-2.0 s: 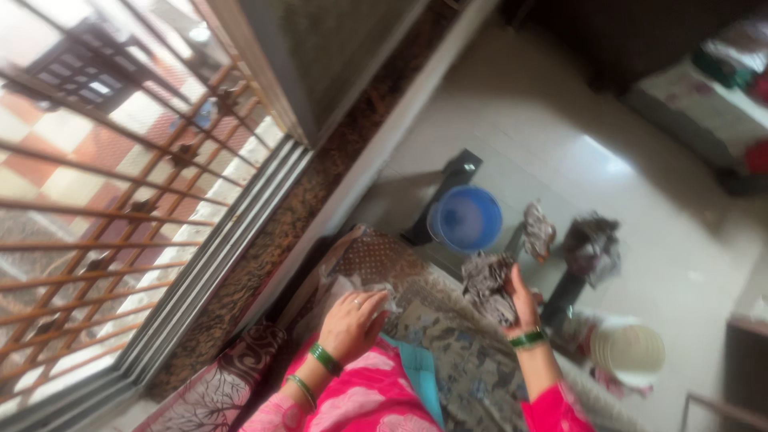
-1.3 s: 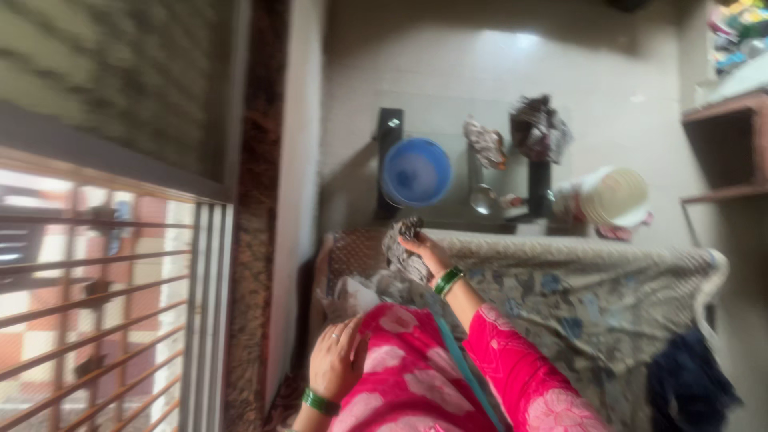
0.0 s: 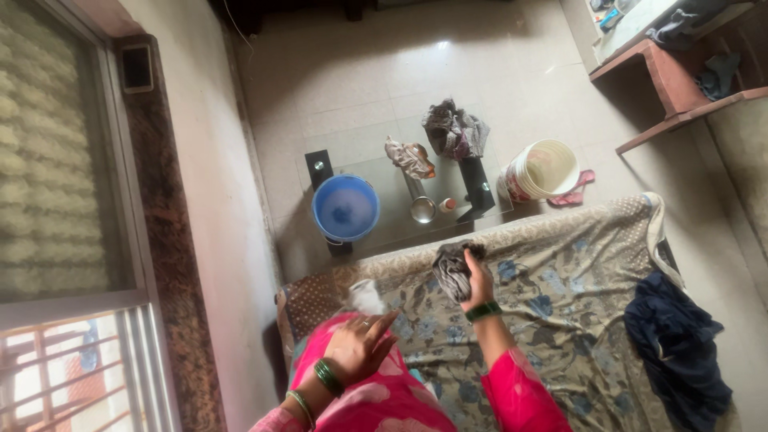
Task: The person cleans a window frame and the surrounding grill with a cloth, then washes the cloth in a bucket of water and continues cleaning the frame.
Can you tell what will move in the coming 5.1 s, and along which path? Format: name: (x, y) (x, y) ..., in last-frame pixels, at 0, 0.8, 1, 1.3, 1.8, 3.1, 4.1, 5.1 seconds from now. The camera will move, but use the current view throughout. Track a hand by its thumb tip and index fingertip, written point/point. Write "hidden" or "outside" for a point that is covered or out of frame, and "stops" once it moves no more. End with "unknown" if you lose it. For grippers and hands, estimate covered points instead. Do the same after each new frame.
small dark patterned rag: (454, 269) (376, 235) (372, 231) (370, 225) (365, 216) (379, 201) hidden hidden
left hand: (392, 340)/(394, 310) (347, 272)/(347, 250) (339, 263)/(338, 245) (329, 249)/(324, 232) (327, 243)/(320, 231) (373, 262)/(368, 237) (552, 331)/(544, 307) (540, 218)/(522, 208)
right hand: (468, 251)/(458, 251) (375, 238)/(381, 242) (374, 236)/(378, 241) (373, 233)/(376, 238) (370, 219)/(372, 225) (465, 262)/(454, 266) (683, 347)/(653, 338) (580, 216)/(588, 204)

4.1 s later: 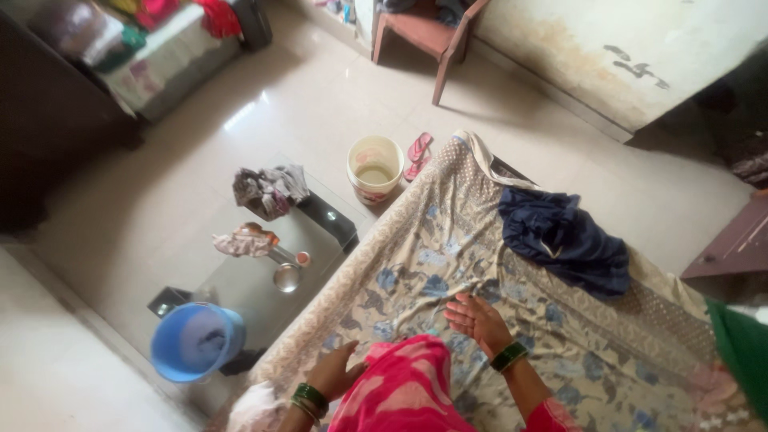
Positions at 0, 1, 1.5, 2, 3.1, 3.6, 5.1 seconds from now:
left hand: (364, 367)/(355, 343) (381, 216)/(364, 218) (380, 231)/(368, 234) (380, 233)/(367, 239) (349, 210)/(319, 225) (348, 211)/(318, 225) (361, 200)/(344, 196)
right hand: (471, 299)/(459, 298) (412, 191)/(412, 176) (405, 200)/(407, 191) (404, 198)/(403, 189) (400, 196)/(407, 194) (292, 201)/(272, 188) (409, 169)/(411, 168)

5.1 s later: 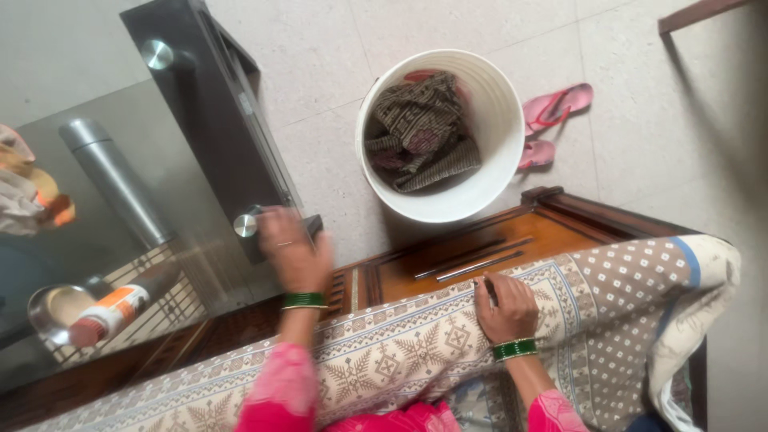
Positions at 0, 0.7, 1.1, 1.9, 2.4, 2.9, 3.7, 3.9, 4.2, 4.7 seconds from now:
white plastic bucket: (440, 137) (440, 137) (440, 135) (446, 144) (399, 217) (382, 223) (389, 234) (412, 265) (458, 279) hidden
left hand: (322, 236)/(285, 208) (405, 193)/(411, 198) (420, 193)/(437, 181) (418, 160)/(417, 182) (377, 246)/(382, 257) (399, 253)/(392, 244) (333, 429)/(324, 393) outside unknown
right hand: (478, 278)/(485, 273) (474, 278)/(478, 273) (473, 277)/(476, 273) (474, 283)/(483, 286) (469, 281)/(490, 278) (445, 286)/(470, 247) (424, 231)/(441, 230) (466, 259)/(482, 255) (532, 307)/(538, 265) outside

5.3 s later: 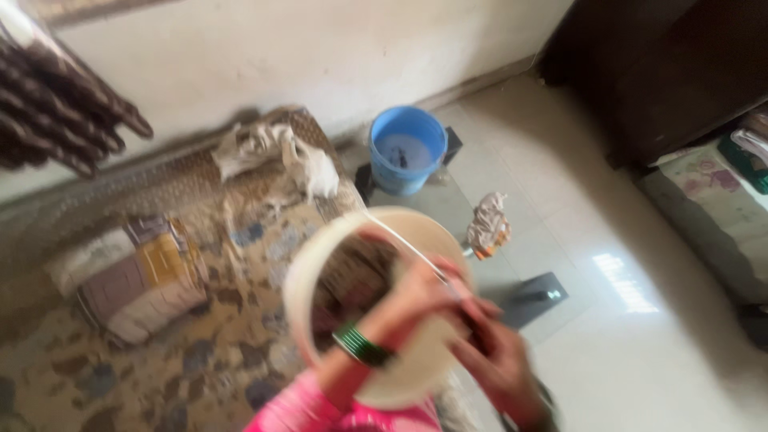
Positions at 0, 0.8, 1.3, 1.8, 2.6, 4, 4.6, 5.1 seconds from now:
grey checked cloth with purple patch: (352, 286) (352, 286) (352, 286) (352, 286) (369, 304) (336, 271) (341, 281) (339, 262)
white plastic bucket: (379, 306) (284, 208) (269, 188) (289, 209) (279, 188) (298, 217) stops
left hand: (455, 290)/(454, 269) (284, 148)/(293, 159) (232, 175)/(245, 183) (237, 212)/(207, 183) (238, 182)/(233, 158) (274, 202)/(263, 210) (295, 220)/(306, 223) (251, 181)/(290, 188)
right hand: (456, 343)/(456, 301) (311, 199)/(315, 191) (282, 201)/(284, 203) (310, 216)/(315, 206) (318, 278)/(319, 260) (281, 219)/(293, 220) (295, 207)/(297, 201) (337, 188)/(334, 195)

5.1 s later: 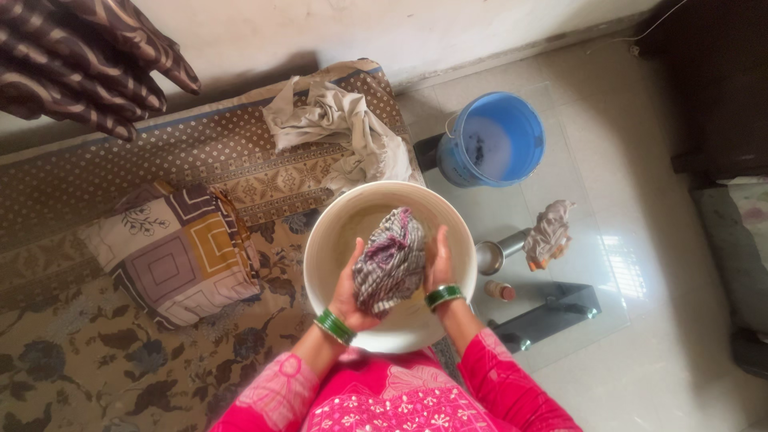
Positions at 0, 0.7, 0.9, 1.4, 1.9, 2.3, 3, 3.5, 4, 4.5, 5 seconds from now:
grey checked cloth with purple patch: (390, 260) (402, 275) (400, 267) (402, 262) (401, 279) (404, 283) (398, 256) (429, 268) (425, 275) (406, 266) (397, 269)
left hand: (359, 238)/(404, 253) (386, 258)/(408, 260) (421, 280)/(397, 254) (423, 285)/(373, 251) (369, 263)/(414, 276) (424, 305)/(422, 280) (427, 281)/(398, 265) (437, 267)/(465, 290) (451, 314)/(443, 285) (434, 285)/(409, 267) (428, 280)/(402, 269)
right hand: (439, 231)/(424, 226) (413, 243)/(394, 244) (399, 242)/(391, 244) (395, 247)/(403, 240) (447, 244)/(409, 225) (406, 257)/(406, 247) (392, 243)/(402, 239) (471, 240)/(434, 215) (419, 266)/(426, 250) (396, 245)/(402, 242) (388, 244)/(391, 243)

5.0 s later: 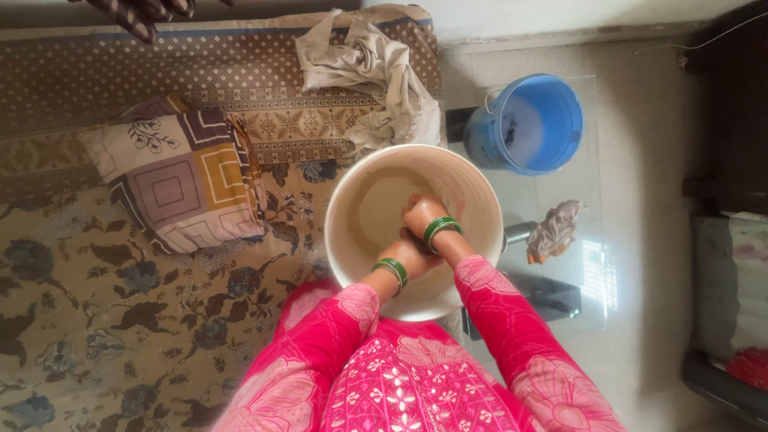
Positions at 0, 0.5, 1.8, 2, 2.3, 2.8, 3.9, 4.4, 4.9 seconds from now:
grey checked cloth with purple patch: (416, 238) (434, 244) (421, 222) (413, 216) (403, 217) (449, 219) (442, 257) (425, 237) (421, 231)
left hand: (447, 255)/(419, 238) (446, 265)/(441, 271) (446, 263)/(433, 262) (443, 253)/(422, 257) (436, 250)/(419, 247) (460, 266)/(432, 201) (448, 288)/(449, 243) (437, 261)/(409, 233) (430, 253)/(407, 224)
right hand: (407, 210)/(410, 210) (431, 203)/(425, 196) (406, 216)/(412, 201) (400, 206)/(404, 198) (396, 205)/(399, 200) (456, 176)/(452, 170) (421, 213)/(413, 201) (413, 190)/(409, 188) (418, 190)/(419, 185)

